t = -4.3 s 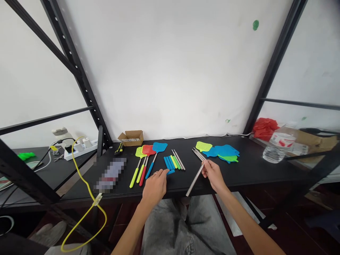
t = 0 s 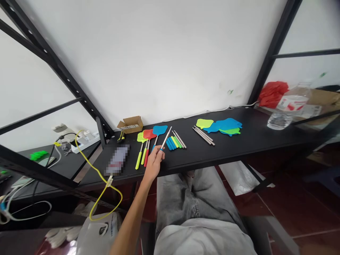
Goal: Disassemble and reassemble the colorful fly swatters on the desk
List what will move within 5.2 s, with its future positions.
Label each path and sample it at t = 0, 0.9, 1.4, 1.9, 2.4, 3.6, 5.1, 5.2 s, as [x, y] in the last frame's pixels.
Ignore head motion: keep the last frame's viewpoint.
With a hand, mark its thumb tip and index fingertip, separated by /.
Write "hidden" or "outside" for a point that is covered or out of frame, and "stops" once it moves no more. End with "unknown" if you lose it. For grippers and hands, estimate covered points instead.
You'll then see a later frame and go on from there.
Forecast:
blue handle grip: [159, 151] [168, 158] [169, 158] [169, 158] [168, 158] [168, 160] hidden hidden
metal rod: [166, 137] [182, 151] stops
blue swatter head: [215, 127] [215, 127] [213, 126] [227, 116] [202, 140] [199, 146] stops
left hand: [163, 151]/[166, 148] [173, 158]/[173, 156] stops

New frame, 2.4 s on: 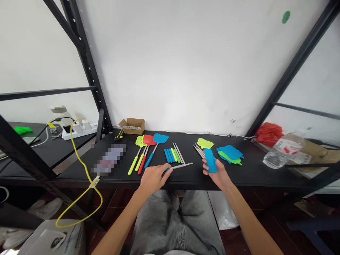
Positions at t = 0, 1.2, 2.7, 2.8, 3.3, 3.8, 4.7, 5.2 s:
metal rod: [182, 166] [182, 168] [183, 167] [182, 168] [180, 169] [179, 168] [157, 152] [157, 151]
blue swatter head: [210, 160] [204, 165] [206, 164] [205, 164] [201, 165] [200, 162] [164, 140] [163, 140]
left hand: [172, 170]/[171, 169] [172, 171]/[172, 170] [173, 171]/[171, 170] [173, 172]/[172, 170] [173, 172]/[170, 172] [168, 172]/[172, 168] [163, 166]/[167, 162] [164, 167]/[167, 163]
right hand: [216, 159]/[206, 155] [199, 165]/[205, 157] [202, 163]/[209, 154] [201, 164]/[207, 155] [197, 165]/[205, 155] [202, 161]/[208, 152] [205, 160]/[204, 156] [197, 165]/[194, 162]

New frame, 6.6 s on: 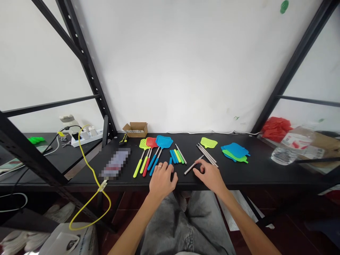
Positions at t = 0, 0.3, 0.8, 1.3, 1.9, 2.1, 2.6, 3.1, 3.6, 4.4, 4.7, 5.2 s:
blue handle grip: [171, 161] [171, 162] [172, 163] [175, 161] [180, 167] [180, 167] [181, 169] [177, 164] stops
metal rod: [193, 165] [197, 169] [199, 169] [204, 161] [204, 159] [204, 160] [199, 164] [195, 159] stops
blue swatter head: [235, 149] [235, 149] [235, 149] [235, 149] [235, 149] [235, 149] [235, 149] [235, 149] [234, 151] [233, 143] [217, 149] [217, 151]
left hand: [174, 172]/[172, 174] [173, 172]/[172, 175] [171, 171]/[173, 170] [170, 169]/[174, 160] [172, 171]/[177, 168] [172, 171]/[177, 168] [173, 171]/[178, 169] [170, 168]/[173, 166] stops
right hand: [195, 169]/[195, 165] [194, 170]/[196, 173] [200, 168]/[195, 165] [202, 162]/[204, 162] [202, 161]/[201, 159] [201, 162]/[199, 160] [190, 171]/[187, 166] [212, 158]/[208, 153] [230, 158]/[234, 153] [240, 149]/[239, 153] [224, 153]/[227, 156] [226, 153]/[228, 157]

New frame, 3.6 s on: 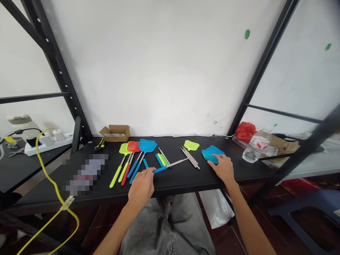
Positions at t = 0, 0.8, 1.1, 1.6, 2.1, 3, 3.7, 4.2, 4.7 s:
metal rod: [177, 162] [178, 163] [178, 162] [178, 161] [178, 161] [178, 161] [177, 163] [174, 166] [172, 168]
blue swatter head: [213, 153] [212, 146] [198, 152] [199, 154] [200, 154] [199, 154] [198, 155] [194, 158] [192, 159]
right hand: [210, 160]/[213, 155] [218, 151]/[217, 155] [205, 155]/[207, 158] [206, 156]/[208, 159] [207, 155]/[209, 158] [207, 155]/[209, 158] [205, 156]/[207, 158] [202, 158]/[202, 162] [199, 161]/[200, 167]

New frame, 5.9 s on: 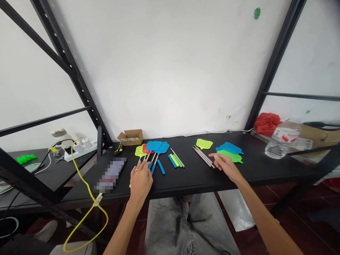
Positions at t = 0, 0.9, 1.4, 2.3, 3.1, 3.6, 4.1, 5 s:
blue handle grip: [161, 167] [167, 172] [167, 173] [168, 174] [168, 173] [170, 176] [171, 177] hidden
metal rod: [177, 157] [177, 157] [186, 159] [207, 165] [191, 167] [190, 168] [191, 170] [183, 173]
left hand: [147, 169]/[151, 163] [163, 176]/[170, 170] [164, 177]/[170, 170] [164, 177]/[171, 171] [164, 177]/[171, 171] [166, 179]/[173, 175] [167, 180]/[176, 173] [174, 178]/[174, 176]
right hand: [214, 155]/[209, 156] [185, 165]/[183, 163] unknown

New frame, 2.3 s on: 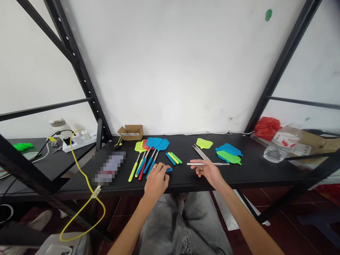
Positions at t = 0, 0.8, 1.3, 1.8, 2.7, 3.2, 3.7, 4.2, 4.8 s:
metal rod: [207, 164] [191, 165] [191, 166] [191, 168] [183, 171] stops
blue swatter heads: [229, 149] [229, 149] [229, 149] [229, 149] [229, 149] [229, 149] [230, 153] [235, 152] [262, 148]
left hand: [163, 173]/[170, 168] [164, 173]/[170, 168] [165, 175]/[173, 171] [166, 177]/[175, 170] [174, 175]/[174, 173] stops
right hand: [201, 160]/[193, 162] [196, 163]/[195, 165] [197, 163]/[195, 163] [194, 167]/[191, 167] [190, 170]/[188, 171] [233, 158]/[235, 152] [233, 158]/[237, 154] [236, 157]/[245, 153] [253, 155]/[254, 155]

